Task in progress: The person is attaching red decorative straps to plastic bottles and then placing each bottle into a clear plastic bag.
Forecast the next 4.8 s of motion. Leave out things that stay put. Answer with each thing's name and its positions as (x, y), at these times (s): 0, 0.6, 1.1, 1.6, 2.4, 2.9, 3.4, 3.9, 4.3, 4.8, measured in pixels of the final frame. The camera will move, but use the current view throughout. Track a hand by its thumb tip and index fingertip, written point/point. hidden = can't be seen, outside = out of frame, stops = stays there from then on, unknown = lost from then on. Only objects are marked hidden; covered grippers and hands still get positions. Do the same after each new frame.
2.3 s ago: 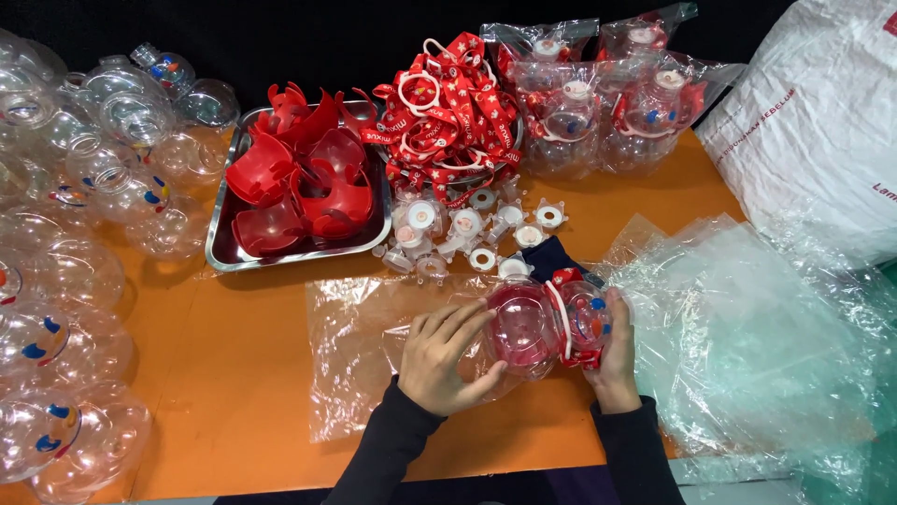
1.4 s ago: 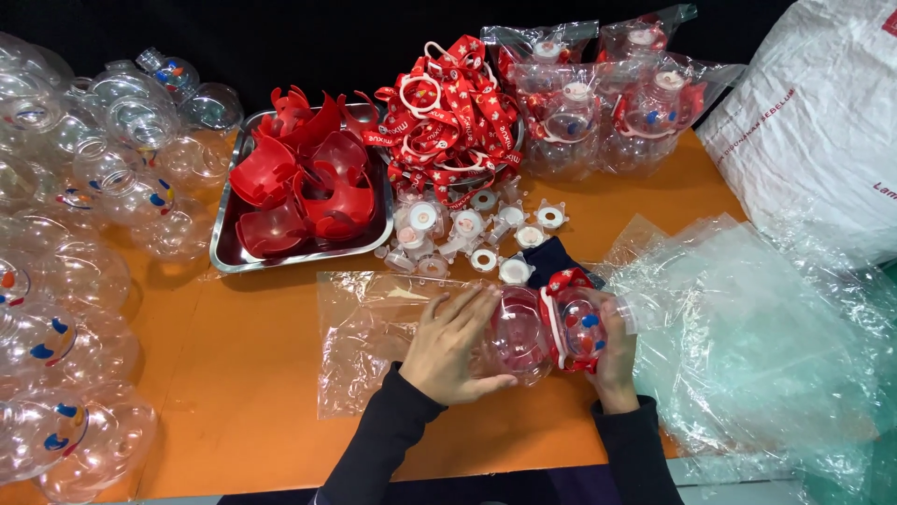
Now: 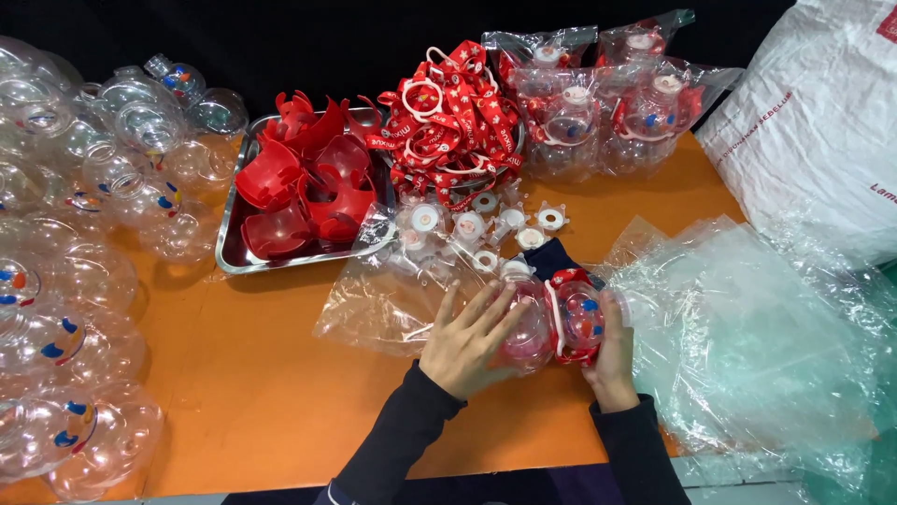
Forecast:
clear snowman bottle with red strap: (555, 320) (551, 314) (525, 299) (507, 304) (501, 303) (505, 296) (498, 296) (505, 291) stops
clear plastic bag: (421, 292) (421, 276) (400, 240) (393, 221) (397, 235) (420, 234) (413, 233) (421, 230) stops
left hand: (515, 371)/(530, 301) (509, 369)/(477, 347) (505, 312)/(470, 286) (483, 311)/(451, 274) (477, 302)/(461, 281) (473, 324)/(448, 311) (462, 318)/(461, 321) (460, 318)/(458, 317) (467, 332)/(462, 330) (467, 323)/(459, 320)
right hand: (606, 288)/(592, 293) (623, 293)/(592, 275) (617, 284)/(572, 284) (566, 301)/(542, 287) (561, 304)/(539, 290) (566, 302)/(545, 286) (561, 307)/(542, 286) (573, 298)/(549, 286) (583, 297)/(560, 293) (577, 300)/(558, 299)

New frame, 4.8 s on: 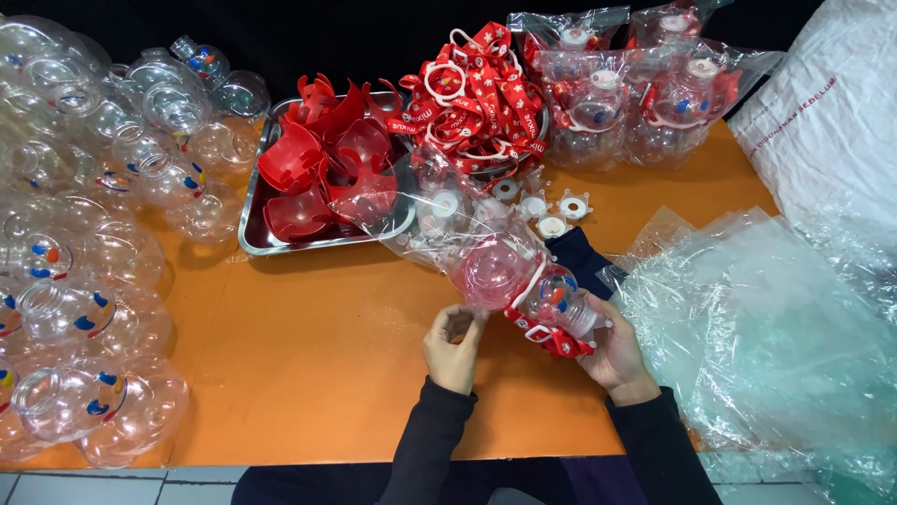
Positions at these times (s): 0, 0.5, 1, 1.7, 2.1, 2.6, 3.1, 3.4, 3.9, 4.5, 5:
clear snowman bottle with red strap: (524, 289) (522, 294) (525, 292) (525, 291) (521, 287) (518, 291) (509, 292) (512, 288) (521, 282) (523, 313) (511, 323)
clear plastic bag: (437, 224) (436, 235) (430, 231) (437, 233) (435, 231) (434, 236) (424, 235) (437, 241) (449, 244) (431, 276) (434, 297)
left hand: (483, 313)/(474, 310) (479, 331)/(472, 322) (488, 321)/(481, 323) (481, 333)/(476, 317) (508, 326)/(474, 319) (492, 330)/(483, 325) (475, 314)/(461, 319) (485, 327)/(454, 314) (513, 343)/(505, 360) (499, 374)/(509, 254) (528, 369)/(547, 291)
right hand: (596, 294)/(576, 292) (592, 291)/(574, 293) (593, 288)/(577, 291) (597, 290)/(580, 290) (592, 294)/(572, 292) (588, 295)/(571, 290) (575, 303)/(558, 291) (573, 301)/(560, 289) (580, 300)/(565, 286) (586, 307)/(574, 276) (566, 320)/(551, 295)

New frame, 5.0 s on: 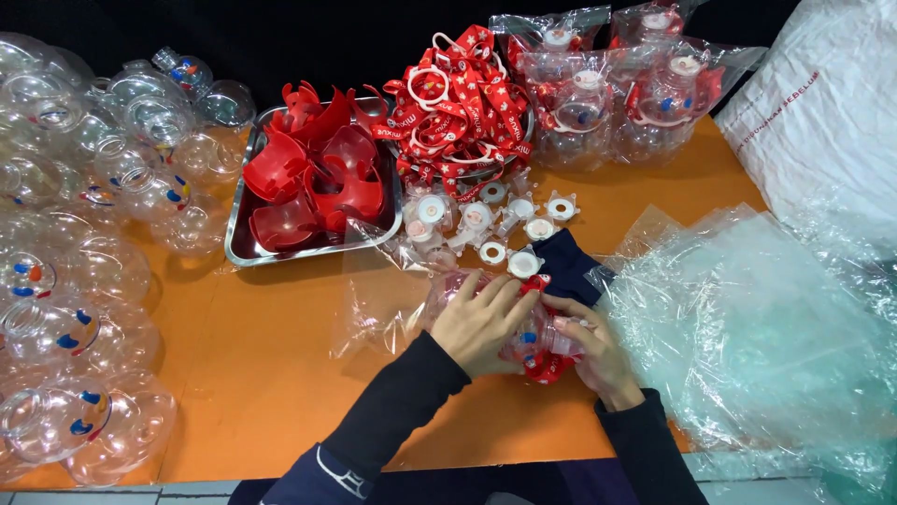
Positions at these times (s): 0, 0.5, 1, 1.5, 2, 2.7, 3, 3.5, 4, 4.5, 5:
clear snowman bottle with red strap: (502, 325) (503, 327) (497, 324) (496, 321) (494, 319) (502, 311) (510, 289) (489, 299) (496, 294) (490, 304) (498, 305)
clear plastic bag: (423, 302) (424, 304) (424, 305) (422, 310) (422, 307) (442, 295) (458, 266) (446, 285) (467, 288) (475, 303) (479, 305)
left hand: (520, 371)/(537, 292) (488, 372)/(500, 276) (488, 365)/(482, 267) (503, 364)/(506, 287) (508, 362)/(508, 280) (546, 366)/(548, 296) (467, 353)/(448, 332) (482, 302)/(470, 277) (460, 313)/(445, 290) (477, 323)/(456, 288) (367, 322)/(352, 316)
right hand: (557, 321)/(542, 295) (555, 320)/(536, 284) (531, 358)/(536, 303) (532, 347)/(533, 305) (533, 341)/(537, 300) (537, 318)/(538, 301) (568, 306)/(568, 293) (534, 326)/(542, 309) (546, 313)/(553, 301) (536, 333)/(546, 310) (546, 327)/(554, 303)

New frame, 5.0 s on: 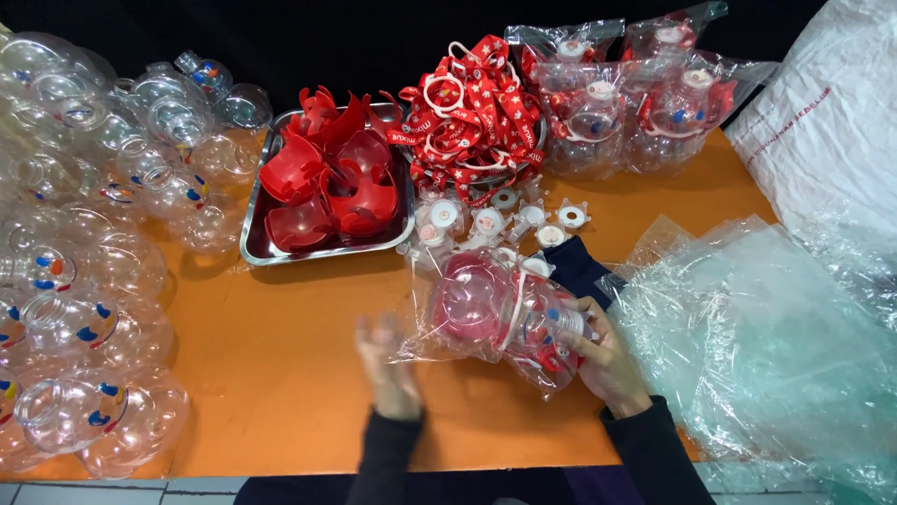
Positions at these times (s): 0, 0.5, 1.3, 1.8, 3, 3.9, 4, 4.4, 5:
clear snowman bottle with red strap: (509, 311) (507, 319) (506, 315) (509, 314) (519, 294) (513, 309) stops
clear plastic bag: (491, 311) (487, 314) (490, 317) (496, 317) (511, 297) (506, 312) stops
left hand: (378, 325)/(363, 319) (524, 295)/(505, 257) (545, 310)/(539, 271) (546, 310)/(531, 282) (388, 298)/(456, 280) (383, 281)/(387, 245) (428, 289)/(418, 250) (510, 302)/(506, 277) (549, 313)/(548, 294)
right hand: (557, 334)/(565, 311) (547, 343)/(552, 310) (542, 332)/(546, 307) (543, 334)/(547, 315) (578, 316)/(583, 293) (560, 323)/(566, 299) (552, 330)/(559, 307) (550, 331)/(554, 308) (543, 334)/(546, 305)

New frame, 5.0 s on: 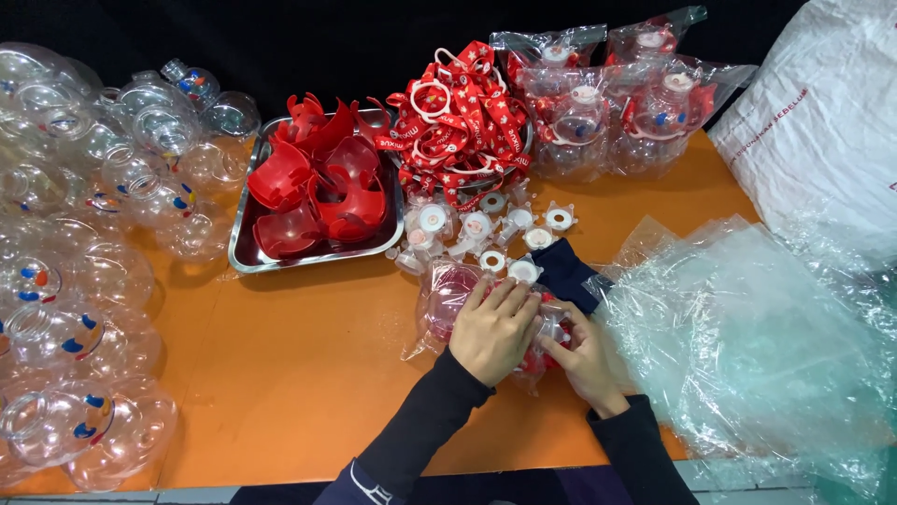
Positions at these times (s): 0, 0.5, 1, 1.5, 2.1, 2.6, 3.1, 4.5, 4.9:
clear snowman bottle with red strap: (499, 317) (491, 319) (504, 309) (479, 301) (482, 302) (479, 293) (480, 291) (488, 296) (486, 297)
clear plastic bag: (493, 320) (485, 321) (499, 313) (479, 308) (482, 306) (479, 299) (480, 297) stops
left hand: (538, 315)/(537, 297) (541, 313)/(542, 304) (488, 321)/(466, 257) (504, 356)/(466, 255) (501, 356)/(439, 257) (490, 333)/(445, 238) (503, 343)/(446, 248) (501, 345)/(446, 257) (498, 346)/(443, 260)
right hand: (533, 337)/(535, 307) (528, 341)/(530, 308) (530, 341)/(554, 282) (478, 326)/(446, 247) (493, 263)/(477, 258) (481, 238)/(490, 236) (497, 239)/(493, 228) (515, 210)/(504, 199) (509, 246)/(498, 260)

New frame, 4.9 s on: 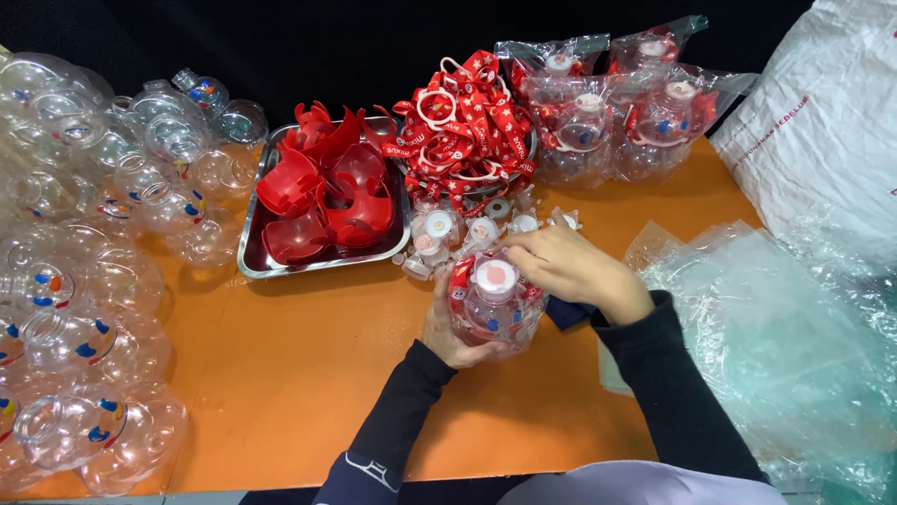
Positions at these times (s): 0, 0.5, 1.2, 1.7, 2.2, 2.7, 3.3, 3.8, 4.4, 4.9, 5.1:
clear plastic bag: (495, 304) (491, 304) (493, 301) (497, 289) (500, 288) (496, 284) (492, 283) (489, 284) (487, 286) (491, 288) (493, 292)
left hand: (507, 349)/(452, 263) (484, 272)/(474, 241) (464, 285)/(453, 265) (446, 259)/(448, 242) (457, 258)/(462, 246) (440, 220)/(444, 209) (440, 210)/(444, 199) (447, 217)/(447, 202) (481, 360)/(460, 265) (502, 339)/(462, 257) (481, 337)/(445, 253)
right hand: (518, 250)/(506, 264) (523, 239)/(518, 253) (539, 246)/(546, 226) (564, 220)/(558, 190) (547, 216)/(543, 201) (452, 276)/(474, 243) (449, 286)/(484, 234) (464, 292)/(491, 234) (481, 255)/(499, 224) (475, 269)/(488, 245) (480, 300)/(501, 255)

